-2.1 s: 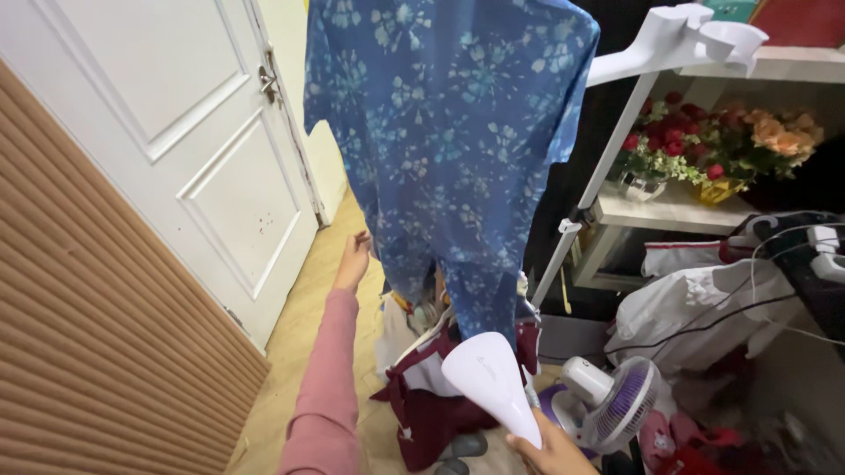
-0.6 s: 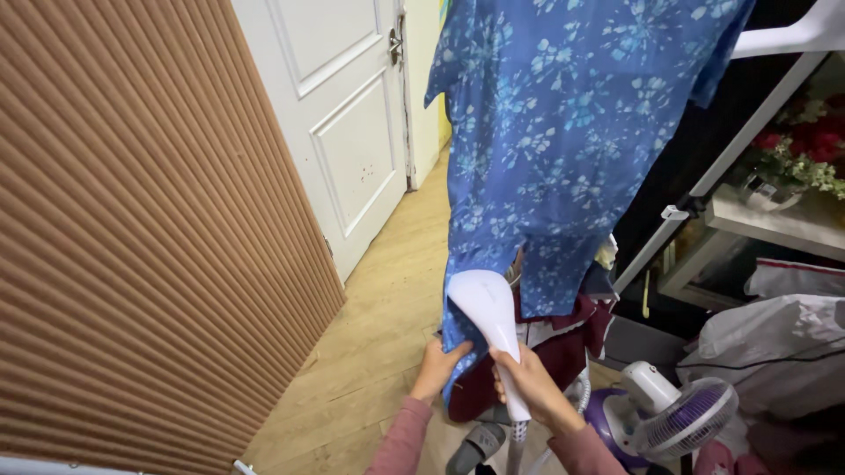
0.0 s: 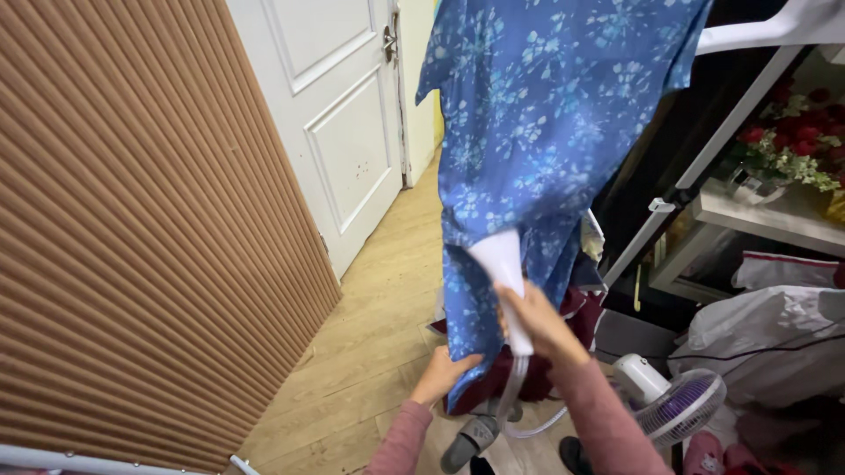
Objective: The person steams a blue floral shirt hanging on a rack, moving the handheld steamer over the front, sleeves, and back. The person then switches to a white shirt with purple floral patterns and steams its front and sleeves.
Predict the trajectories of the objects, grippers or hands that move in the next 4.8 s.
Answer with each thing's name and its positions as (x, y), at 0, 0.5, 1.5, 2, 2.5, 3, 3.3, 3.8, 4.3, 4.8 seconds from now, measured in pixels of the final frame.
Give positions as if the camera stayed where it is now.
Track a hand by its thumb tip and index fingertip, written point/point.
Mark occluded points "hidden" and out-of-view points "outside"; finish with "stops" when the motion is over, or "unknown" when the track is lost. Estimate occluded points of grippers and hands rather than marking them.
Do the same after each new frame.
white handheld garment steamer: (506, 270) (517, 254) (502, 271) (492, 308) (481, 319) (504, 285) (549, 256) (538, 245) (495, 195) (481, 218)
blue floral shirt and pants set on a hanger: (548, 112) (551, 115) (549, 124) (561, 132) (556, 129) (572, 113) (572, 113) (587, 90) (567, 107) (558, 101)
left hand: (478, 359)/(478, 355) (483, 375)/(482, 374) (472, 377)/(474, 372) (466, 370)/(467, 368) (467, 367)/(473, 364) (452, 324)/(455, 314) (445, 219)/(455, 219) (444, 200)/(448, 192) (440, 252)/(438, 244) (438, 246)/(435, 241)
right hand: (497, 286)/(496, 289) (509, 263)/(508, 269) (500, 297)/(501, 305) (493, 338)/(495, 341) (479, 337)/(478, 349) (503, 337)/(508, 333) (546, 306)/(549, 304) (538, 299)/(538, 294) (488, 251)/(496, 251) (470, 272)/(484, 270)

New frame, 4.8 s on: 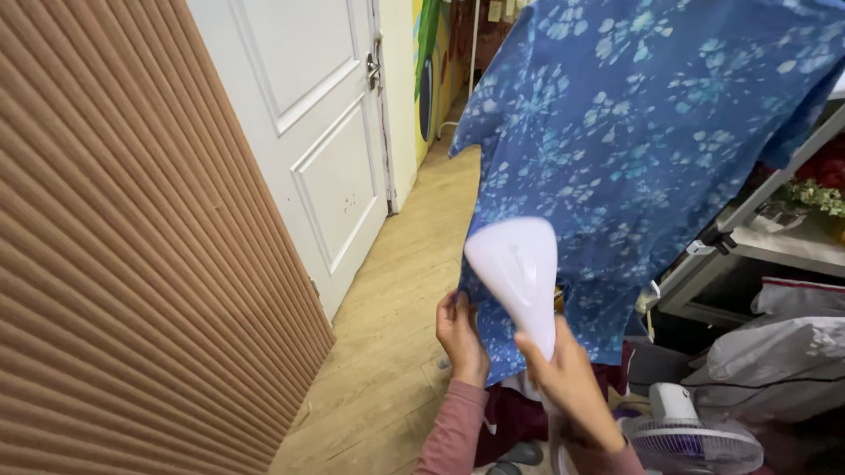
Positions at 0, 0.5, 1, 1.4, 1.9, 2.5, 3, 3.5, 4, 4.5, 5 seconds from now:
white handheld garment steamer: (522, 274) (529, 266) (536, 277) (531, 298) (529, 302) (523, 288) (521, 295) (563, 290) (603, 286) outside outside
blue floral shirt and pants set on a hanger: (621, 158) (634, 162) (646, 165) (637, 171) (634, 163) (632, 169) (630, 170) (628, 166) (645, 126) stops
left hand: (462, 298)/(457, 291) (473, 308)/(472, 304) (479, 308)/(478, 305) (478, 305)/(476, 303) (472, 306)/(471, 301) (468, 303)/(466, 300) (463, 296)/(461, 293) (453, 286)/(451, 285) (455, 281)/(449, 281) (813, 211)/(821, 202) outside
right hand: (519, 337)/(529, 331) (519, 323)/(536, 313) (522, 331)/(541, 329) (523, 351)/(541, 345) (526, 353)/(539, 348) (528, 342)/(535, 338) (526, 342)/(535, 336) (564, 333)/(581, 325) (609, 338)/(617, 322) outside outside

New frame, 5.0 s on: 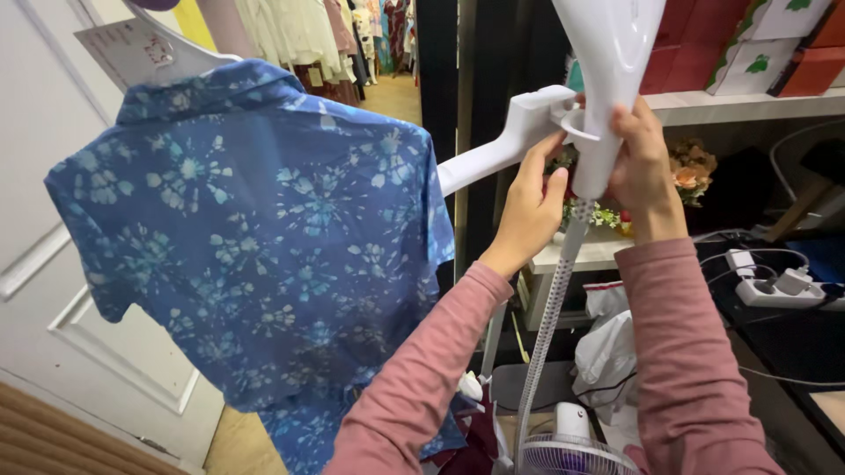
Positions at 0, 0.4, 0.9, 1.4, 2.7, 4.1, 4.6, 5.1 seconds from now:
white handheld garment steamer: (611, 59) (592, 72) (589, 177) stops
blue floral shirt and pants set on a hanger: (271, 251) (271, 251) (321, 236) (193, 246) (319, 265) (414, 398) stops
left hand: (561, 171)/(558, 129) (511, 176)/(509, 135) (199, 95)/(152, 40) outside (371, 269)/(383, 257) outside/(475, 474) outside outside
right hand: (621, 111)/(597, 85) (602, 121)/(606, 79) (445, 163)/(459, 136) (340, 184)/(339, 174) (379, 302)/(385, 287) (480, 474)/(500, 442) outside outside

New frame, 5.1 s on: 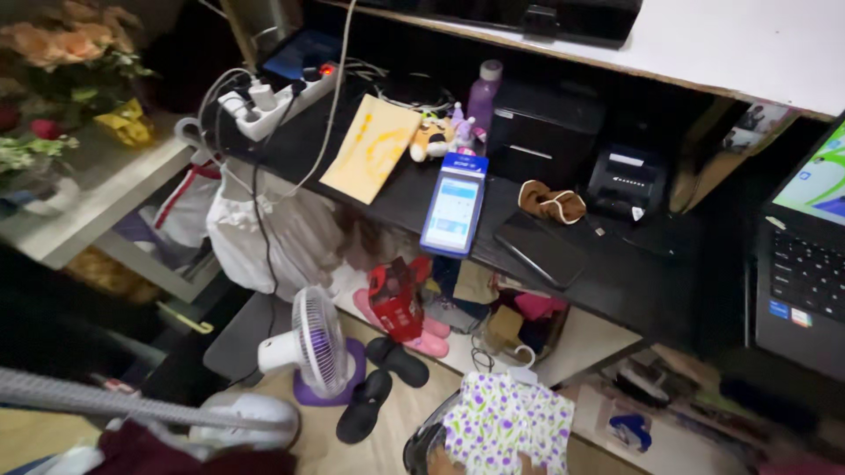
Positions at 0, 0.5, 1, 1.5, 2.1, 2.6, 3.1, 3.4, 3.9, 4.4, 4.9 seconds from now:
white and purple floral shirt and pants set on a hanger: (508, 425) (511, 429) (482, 416) (321, 361) outside outside hidden hidden hidden hidden hidden
left hand: (474, 428)/(469, 418) (478, 417)/(472, 408) (427, 404)/(422, 394) (275, 422)/(269, 402) outside unknown
right hand: (488, 439)/(499, 411) (471, 447)/(486, 421) (458, 434)/(477, 408) (343, 354)/(356, 318) outside outside outside outside outside unknown

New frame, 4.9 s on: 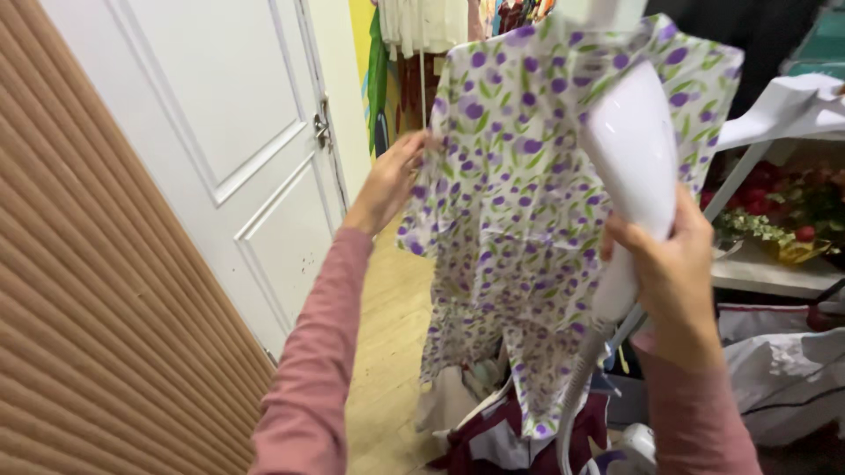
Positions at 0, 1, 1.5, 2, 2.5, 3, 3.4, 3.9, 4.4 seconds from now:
white handheld garment steamer: (636, 165) (463, 148) (392, 151) (360, 178) (366, 181) (363, 193) (404, 160) (392, 159) (356, 201)
white and purple floral shirt and pants set on a hanger: (541, 205) (542, 194) (510, 193) (498, 203) (515, 198) (511, 201) (504, 213) (521, 204) (511, 208)
left hand: (413, 144)/(426, 141) (326, 175)/(317, 170) (250, 190)/(250, 192) (211, 176)/(219, 178) (279, 208)/(280, 199) (312, 234)/(282, 212) (345, 243)/(317, 221) (332, 245)/(297, 224) (329, 241)/(289, 217)
right hand: (611, 221)/(624, 182) (459, 197)/(514, 138) (398, 199)/(446, 118) (373, 224)/(409, 140) (377, 223)/(421, 141) (379, 223)/(422, 153) (406, 198)/(453, 143) (392, 200)/(446, 153) (370, 236)/(413, 180)

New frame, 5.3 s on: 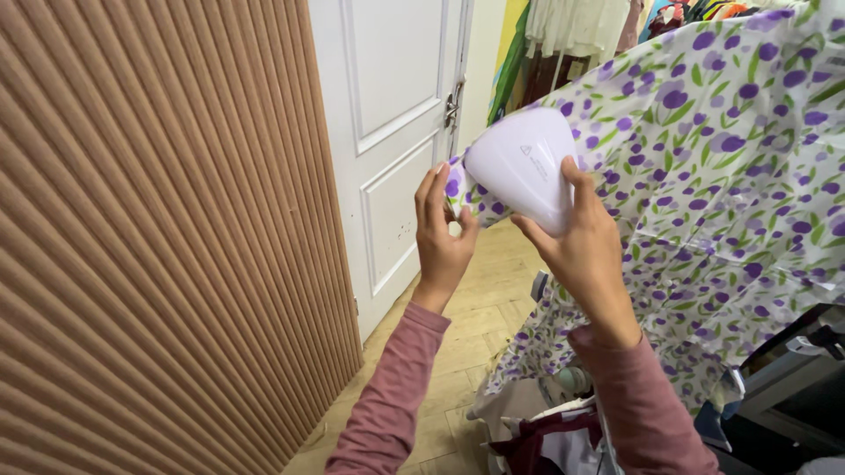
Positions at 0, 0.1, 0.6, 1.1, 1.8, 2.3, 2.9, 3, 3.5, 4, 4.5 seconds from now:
white handheld garment steamer: (528, 168) (533, 176) (553, 152) (574, 175) (671, 132) (676, 182) (710, 194) (691, 216) (720, 193) (667, 239) (606, 279)
white and purple floral shirt and pants set on a hanger: (713, 198) (716, 199) (722, 199) (723, 193) (770, 195) (767, 190) (777, 208) (768, 207) (784, 222) (745, 215) (726, 231)
left hand: (466, 209)/(443, 165) (462, 206)/(439, 162) (460, 214)/(437, 168) (448, 201)/(423, 153) (434, 179)/(431, 163) (539, 183)/(549, 174) (597, 176)/(596, 176) (600, 193)/(596, 185) (578, 244)/(577, 237) (566, 262)/(560, 261) (546, 287)/(545, 290)
right hand: (515, 219)/(570, 162) (520, 226)/(573, 172) (535, 205)/(596, 155) (553, 219)/(615, 169) (626, 183)/(712, 139) (642, 227)/(728, 185) (679, 243)/(769, 201) (665, 260)/(747, 219) (680, 243)/(780, 202) (638, 287)/(717, 249) (589, 316)/(653, 281)

